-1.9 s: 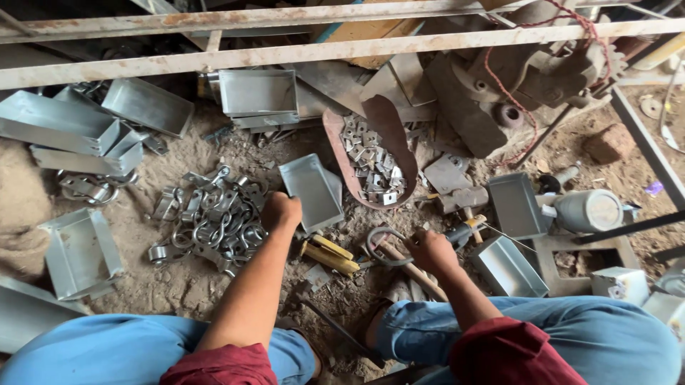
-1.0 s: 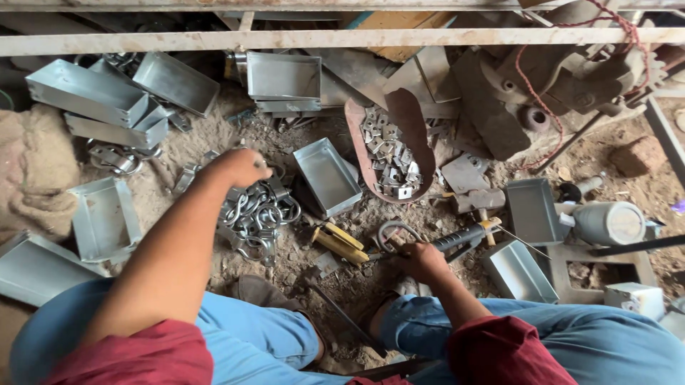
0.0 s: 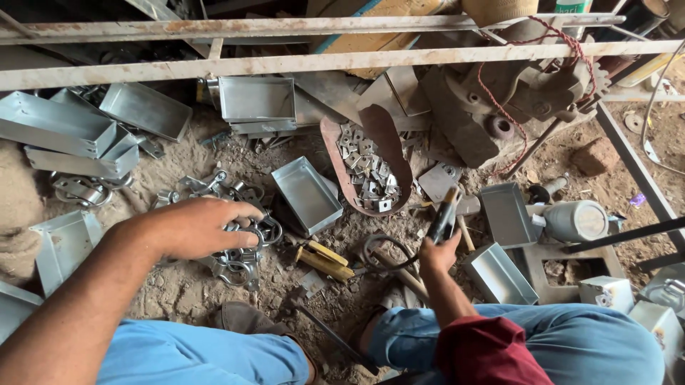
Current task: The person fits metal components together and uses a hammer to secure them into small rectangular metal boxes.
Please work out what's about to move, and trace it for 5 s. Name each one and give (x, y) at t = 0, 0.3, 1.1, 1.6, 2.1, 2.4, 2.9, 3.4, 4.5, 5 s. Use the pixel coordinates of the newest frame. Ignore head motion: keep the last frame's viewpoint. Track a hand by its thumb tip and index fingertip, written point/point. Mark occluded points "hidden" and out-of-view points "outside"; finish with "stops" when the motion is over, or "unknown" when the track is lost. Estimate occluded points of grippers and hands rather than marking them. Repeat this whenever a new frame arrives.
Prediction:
welding electrode holder with cable: (444, 217) (452, 165) (435, 181) stops
reddish-headed hammer with wooden handle: (398, 272) (398, 272) (398, 272) (398, 272) (398, 272) (379, 254) (383, 245) (372, 233) (376, 259) (369, 263)
steel chisel: hidden hidden hidden hidden hidden hidden hidden hidden (131, 325) (160, 316)
left hand: (260, 244)/(260, 216) (252, 244)/(257, 217) (396, 217)/(449, 208) (507, 330)/(535, 302) outside/(527, 361) (322, 238)/(319, 217) (239, 200)/(231, 198) (230, 200)/(221, 198) (180, 207)/(174, 188) (167, 321)/(157, 317)
right hand: (428, 243)/(464, 231) (463, 189)/(476, 154) (382, 164)/(373, 148) (350, 187)/(347, 172) (361, 209)/(359, 200) (389, 254)/(395, 250) (398, 251)/(384, 237) (382, 262)/(389, 271) (390, 277)/(397, 273) (383, 284)/(395, 271)

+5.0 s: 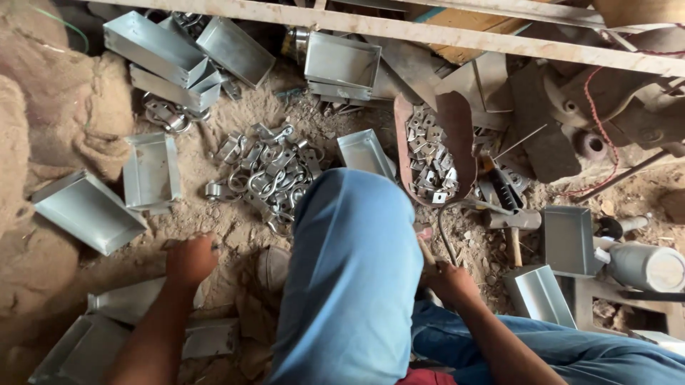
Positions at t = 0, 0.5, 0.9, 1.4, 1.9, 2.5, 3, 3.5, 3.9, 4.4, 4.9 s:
reddish-headed hammer with wooden handle: (426, 250) (433, 251) (442, 246) (503, 192) (483, 175) (474, 164) (474, 156) (478, 160) (549, 139) (405, 112) (506, 151)
steel chisel: (212, 247) (206, 233) (154, 145) (369, 120) (383, 145) (373, 148) (375, 154) (378, 147) stops
small rectangular metal box: (365, 156) (365, 156) (365, 156) (365, 156) (365, 156) (385, 166) (381, 169) (383, 167) (380, 164) (379, 163) (376, 173)
left hand: (216, 253)/(208, 247) (204, 238)/(196, 233) (112, 131)/(120, 129) (392, 95)/(375, 96) (394, 151)/(388, 146) (382, 159)/(369, 150) (383, 162)/(372, 158) (385, 156)/(372, 153) (384, 157)/(375, 153) (386, 157)/(372, 154) (380, 157)/(370, 154)
right hand: (423, 277)/(437, 267) (425, 284)/(440, 270) (436, 266)/(436, 275) (457, 220)/(459, 224) (449, 219)/(450, 221) (450, 212)/(453, 232) (457, 211)/(456, 228) (460, 215)/(457, 229) (519, 210)/(505, 233) (414, 173)/(418, 196) (482, 209)/(477, 217)

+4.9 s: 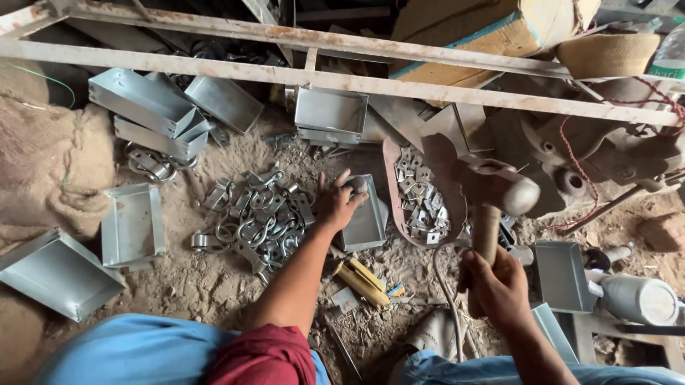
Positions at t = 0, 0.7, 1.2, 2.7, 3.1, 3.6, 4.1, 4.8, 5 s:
reddish-headed hammer with wooden handle: (489, 219) (582, 230) (420, 266) (414, 288) (412, 286) (414, 284) (440, 243) (470, 236) (467, 236)
steel chisel: (358, 187) (358, 188) (331, 201) (349, 185) (338, 206) (340, 155) (356, 181) stops
small rectangular metal box: (362, 217) (362, 214) (356, 207) (384, 183) (356, 205) (359, 205) (361, 211) stops
left hand: (365, 195)/(355, 191) (366, 190)/(358, 195) (341, 210)/(324, 216) (362, 187)/(356, 194) (342, 210)/(334, 222) (351, 161)/(349, 172) (365, 189)/(351, 195) (362, 190)/(354, 181) (365, 192)/(357, 191)
right hand: (469, 253)/(465, 260) (540, 263)/(524, 264) (435, 285)/(448, 292) (429, 310)/(413, 287) (423, 309)/(420, 295) (427, 302)/(433, 300) (435, 274)/(439, 282) (455, 275)/(458, 281) (455, 275)/(458, 281)

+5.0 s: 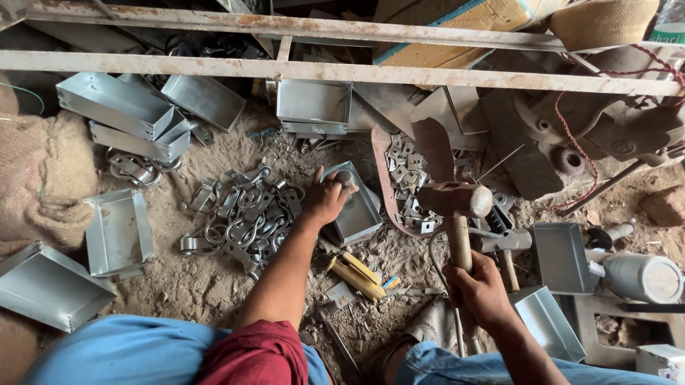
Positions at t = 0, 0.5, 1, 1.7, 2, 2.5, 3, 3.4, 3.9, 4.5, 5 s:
reddish-headed hammer with wooden handle: (458, 228) (461, 228) (462, 231) (460, 222) (419, 214) (368, 203) (453, 220) (455, 225) (458, 226) (444, 205) (433, 187)
steel chisel: (345, 180) (348, 181) (348, 182) (354, 188) (354, 185) (345, 181) (346, 175) (349, 178) (354, 181) (356, 189) (352, 165)
small rectangular metal box: (354, 209) (354, 209) (355, 208) (358, 210) (356, 207) (353, 219) (354, 206) (355, 207) (355, 206) (355, 210) (359, 194)
left hand: (354, 188)/(346, 187) (355, 191)/(343, 190) (354, 193)/(346, 188) (359, 196)/(355, 190) (358, 196)/(351, 192) (352, 193)/(349, 186) (354, 185)/(345, 174) (357, 193)/(349, 179) (360, 189)/(356, 178) (361, 200)/(353, 191) (358, 177)/(347, 172)
right hand: (447, 269)/(451, 275) (449, 267)/(453, 274) (451, 267)/(454, 272) (457, 251)/(456, 271) (505, 222)/(501, 247) (374, 227)/(380, 239) (453, 249)/(455, 273) (456, 251)/(457, 276) (458, 253)/(459, 279) (470, 216)/(468, 233) (429, 215)/(427, 237)

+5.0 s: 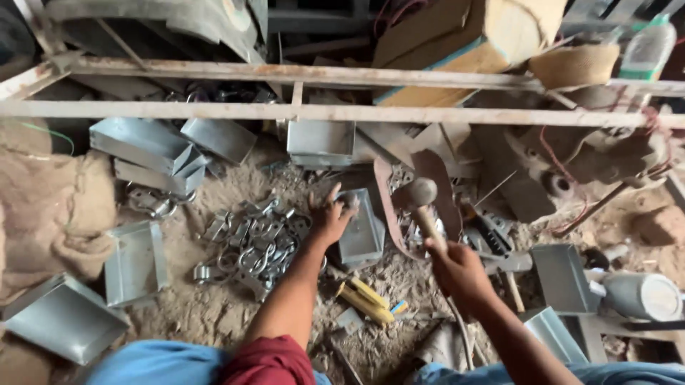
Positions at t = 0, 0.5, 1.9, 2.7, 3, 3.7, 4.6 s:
reddish-headed hammer with wooden handle: (426, 219) (601, 170) hidden (432, 221) (603, 141) (401, 215) (384, 222)
steel chisel: (350, 202) (348, 218) stops
small rectangular metal box: (359, 229) (349, 240) (348, 234) (352, 234) (345, 231) stops
left hand: (356, 213)/(345, 209) (353, 227)/(346, 222) (352, 221)/(348, 214) (351, 219)/(346, 211) (349, 219)/(344, 212) (349, 218)/(342, 216) (348, 225)/(347, 216)
right hand: (425, 244)/(424, 266) (547, 236)/(542, 264) (501, 235)/(498, 254) (431, 251)/(432, 272) (524, 219)/(516, 237) (407, 241)/(407, 258) (381, 249)/(390, 269)

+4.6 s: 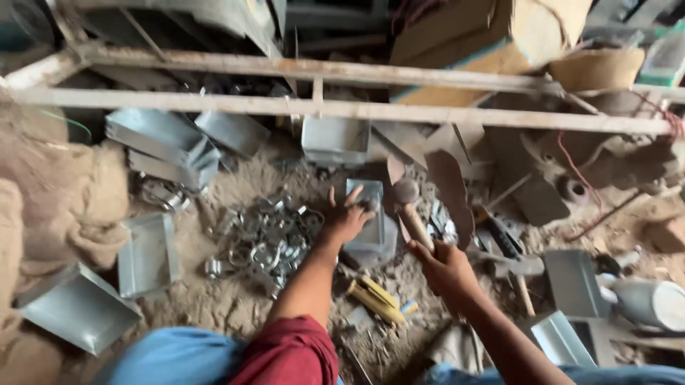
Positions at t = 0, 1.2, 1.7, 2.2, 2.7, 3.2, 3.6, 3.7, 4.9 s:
reddish-headed hammer with wooden handle: (412, 219) (546, 233) (613, 233) (433, 215) (481, 213) (540, 193) (426, 230) (441, 241) (430, 286)
steel chisel: (369, 206) (359, 215) (367, 215) (373, 217) (362, 211) (368, 217) (363, 220) (361, 214) (365, 188)
small rectangular metal box: (365, 219) (375, 236) (372, 238) (375, 239) (369, 239) (369, 239) (369, 241) (368, 241) (365, 236)
left hand: (369, 219)/(368, 209) (367, 218)/(359, 212) (371, 224)/(362, 219) (378, 229)/(369, 221) (368, 221)/(358, 216) (371, 227)/(362, 221) (368, 227)/(361, 222) (367, 222)/(359, 219) (369, 204)/(355, 205)
right hand: (408, 248)/(415, 268) (533, 271)/(520, 281) (574, 279)/(555, 283) (426, 235)/(423, 240) (481, 249)/(475, 260) (453, 205)/(445, 222) (430, 255)/(438, 278) (448, 268)/(452, 290) (448, 307)/(451, 301)

